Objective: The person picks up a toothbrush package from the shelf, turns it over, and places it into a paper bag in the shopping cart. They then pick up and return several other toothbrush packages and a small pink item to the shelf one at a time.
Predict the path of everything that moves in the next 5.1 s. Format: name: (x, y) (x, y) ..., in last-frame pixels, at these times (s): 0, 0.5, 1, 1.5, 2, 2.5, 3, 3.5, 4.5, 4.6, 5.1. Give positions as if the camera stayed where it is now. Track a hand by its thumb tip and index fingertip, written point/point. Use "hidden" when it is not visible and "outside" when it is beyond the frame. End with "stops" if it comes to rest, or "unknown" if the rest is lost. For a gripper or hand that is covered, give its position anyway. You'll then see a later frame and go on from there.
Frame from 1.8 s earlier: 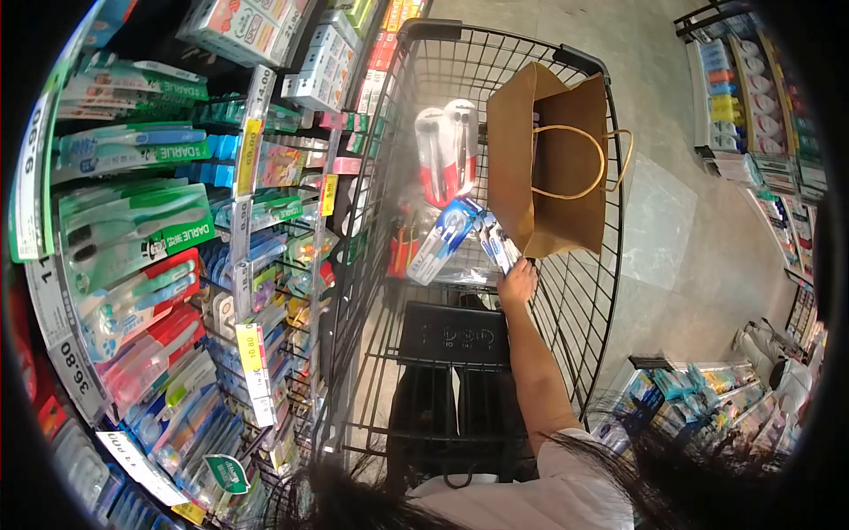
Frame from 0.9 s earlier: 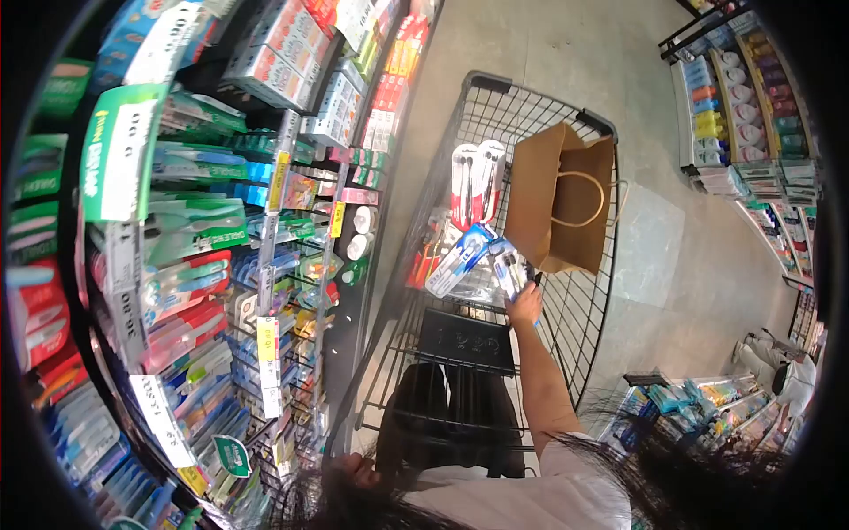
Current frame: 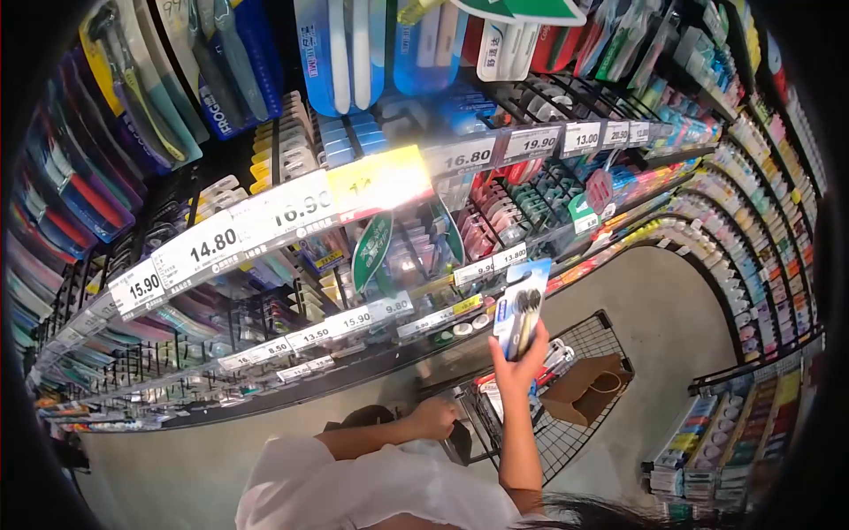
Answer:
white and blue twin toothbrush pack with black bristles: (521, 309) (509, 290) (524, 291) (466, 241) (494, 226) (471, 215) (446, 218) hidden hidden hidden hidden
white and blue twin toothbrush pack with black bristles: hidden hidden hidden hidden hidden hidden hidden hidden (516, 415) (516, 413) (542, 408)
left hand: (450, 426)/(449, 419) (445, 427)/(442, 419) (443, 424)/(441, 415) (442, 423)/(441, 416) (442, 423)/(440, 415) (442, 423)/(441, 414) (441, 423)/(441, 414) (441, 423)/(441, 414) (430, 414)/(433, 409) (439, 412)/(443, 406) (533, 410)/(540, 404)
right hand: (490, 340)/(535, 318) (505, 331)/(484, 286) (555, 313)/(483, 277) (453, 291)/(486, 252) (469, 253)/(506, 228) (447, 237)/(489, 205) (426, 226)/(471, 187) (470, 324)/(491, 309) (508, 429)/(524, 430) (509, 429)/(525, 430) (528, 413)/(545, 405)

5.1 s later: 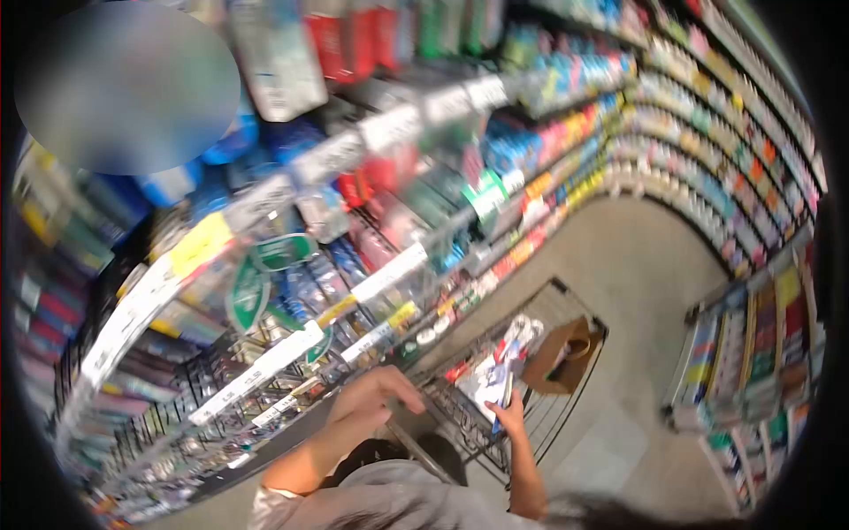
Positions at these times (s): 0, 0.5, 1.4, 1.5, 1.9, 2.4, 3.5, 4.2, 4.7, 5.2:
white and blue twin toothbrush pack with black bristles: (501, 395) (470, 353) (371, 216) (365, 223) (329, 225) (317, 227) (307, 245) (299, 251) (296, 250) (293, 248)

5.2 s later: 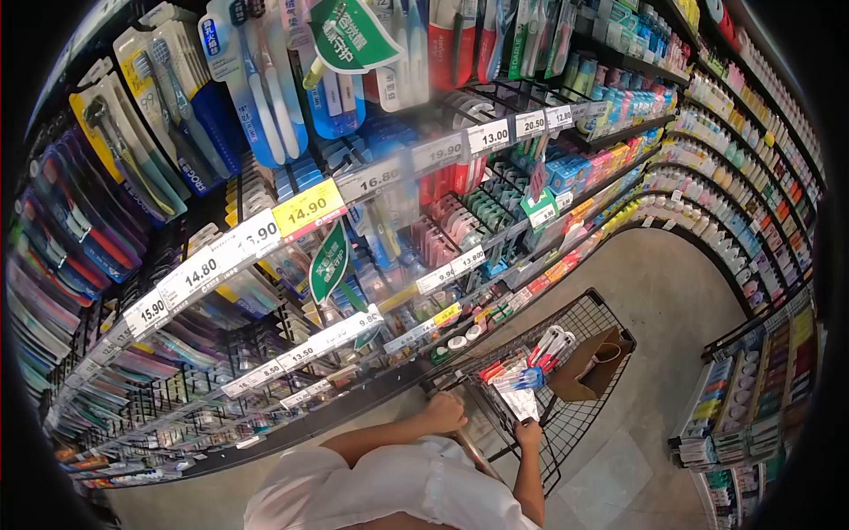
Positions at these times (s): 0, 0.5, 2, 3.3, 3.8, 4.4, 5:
blue Sensodyne toothbrush pack: (519, 382) (519, 382) (527, 389) (580, 340) (474, 301) (432, 218) (413, 213)
left hand: (464, 422)/(452, 417) (464, 417)/(454, 414) (463, 401)/(467, 398) (474, 393)/(470, 394) (473, 396)/(467, 392) (474, 393)/(469, 390) (477, 390)/(472, 385)
right hand: (516, 423)/(522, 425) (515, 422)/(520, 424) (518, 387)/(524, 396) (587, 317)/(580, 311) (483, 320)/(478, 291) (438, 222)/(437, 205) (426, 208)/(437, 193)

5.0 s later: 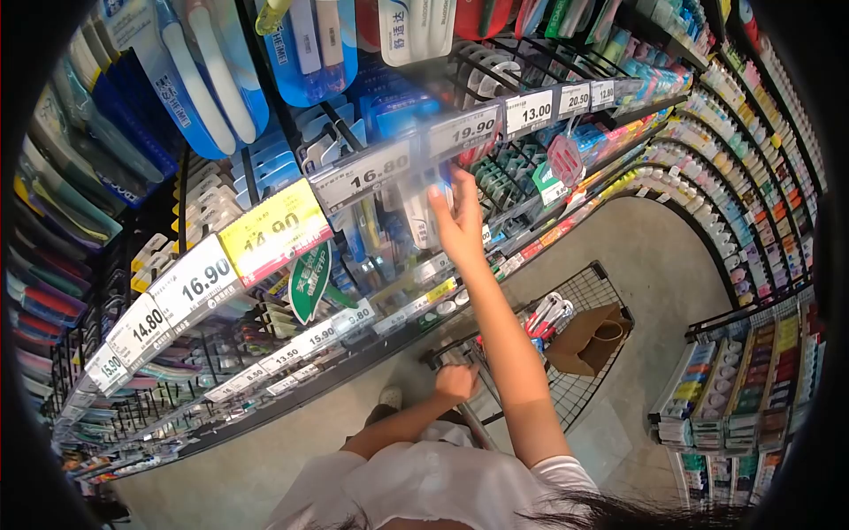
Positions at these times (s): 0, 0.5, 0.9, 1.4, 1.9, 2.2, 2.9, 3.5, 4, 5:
blue Sensodyne toothbrush pack: (414, 192) (400, 181) (400, 181) (400, 181) (400, 181) (400, 181) (400, 181) (400, 181) hidden hidden
blue Sensodyne toothbrush pack: hidden (523, 348) (523, 348) (523, 348) (519, 355) (515, 356) (539, 339) (487, 226) (448, 213) (427, 197)
left hand: (475, 379)/(470, 373) (472, 383)/(468, 376) (472, 394)/(462, 393) (467, 403)/(466, 402) (462, 408)/(465, 405) (464, 405)/(468, 403) (482, 403)/(472, 398) (473, 409)/(464, 402) stops
right hand: (432, 190)/(447, 170) (480, 333)/(488, 326) (492, 378)/(495, 379) (519, 376)/(518, 378) (489, 363)/(498, 375) (493, 361)/(500, 367) (518, 359)/(531, 343) (478, 282)/(488, 253) (457, 267)/(473, 227) (437, 218)/(438, 200)

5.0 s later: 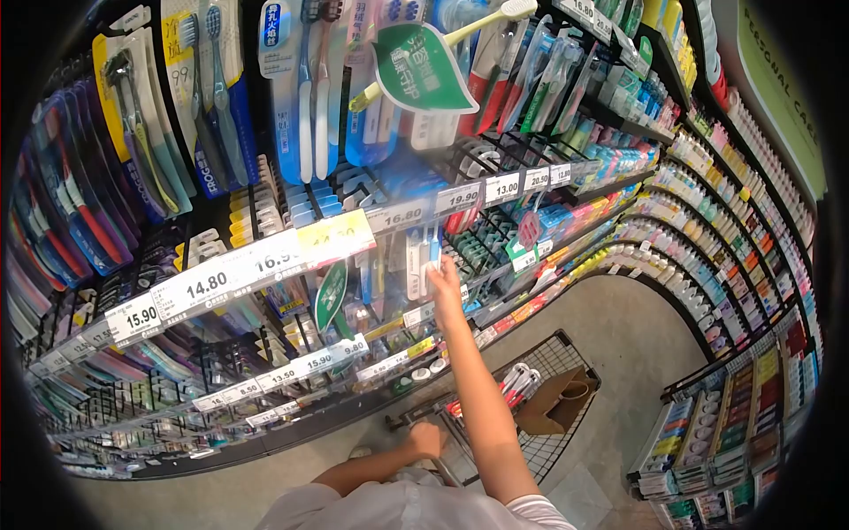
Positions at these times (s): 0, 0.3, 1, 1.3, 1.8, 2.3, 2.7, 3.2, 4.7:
red pack with orange toothbrush: (473, 401) (473, 401) (473, 401) (473, 401) (473, 401) (473, 401) (479, 393) (511, 390) (483, 225)
left hand: (444, 446)/(436, 441) (445, 447)/(437, 441) (447, 446)/(437, 442) (445, 445)/(440, 440) (448, 443)/(446, 442) (443, 444)/(446, 442) (444, 441)/(448, 438) (448, 441)/(449, 438) (465, 437)/(452, 432)
right hand: (428, 268)/(430, 256) (432, 269)/(433, 264) (476, 425)/(482, 428) (483, 443)/(486, 448) (500, 429)/(499, 436) (465, 409)/(472, 414) (462, 398)/(470, 405) (494, 400)/(497, 393) (470, 236)/(486, 217)

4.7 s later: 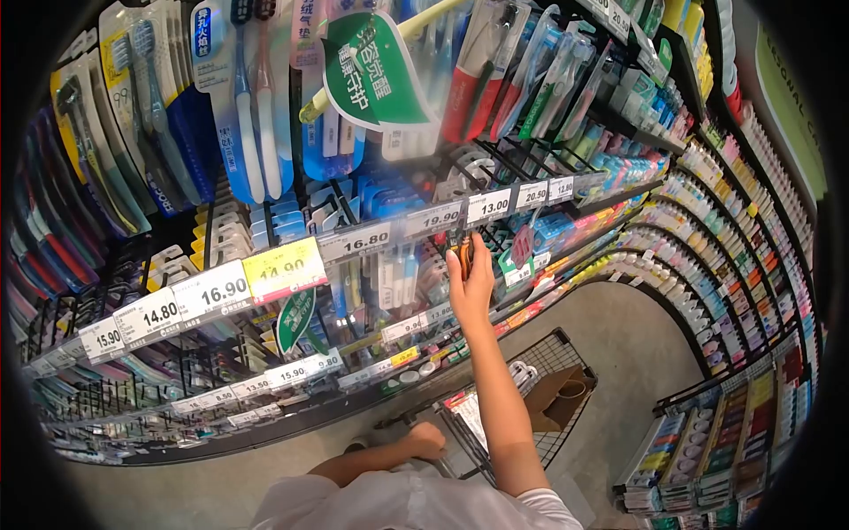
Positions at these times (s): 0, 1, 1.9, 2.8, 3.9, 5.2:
red pack with yellow toothbrush: hidden hidden (454, 408) (509, 354) (461, 251) (362, 226)
right hand: (453, 254)/(473, 234) (495, 401)/(495, 404) (451, 399)/(455, 408) (508, 360)/(515, 351) (454, 264)/(477, 239) (492, 426)/(491, 427)

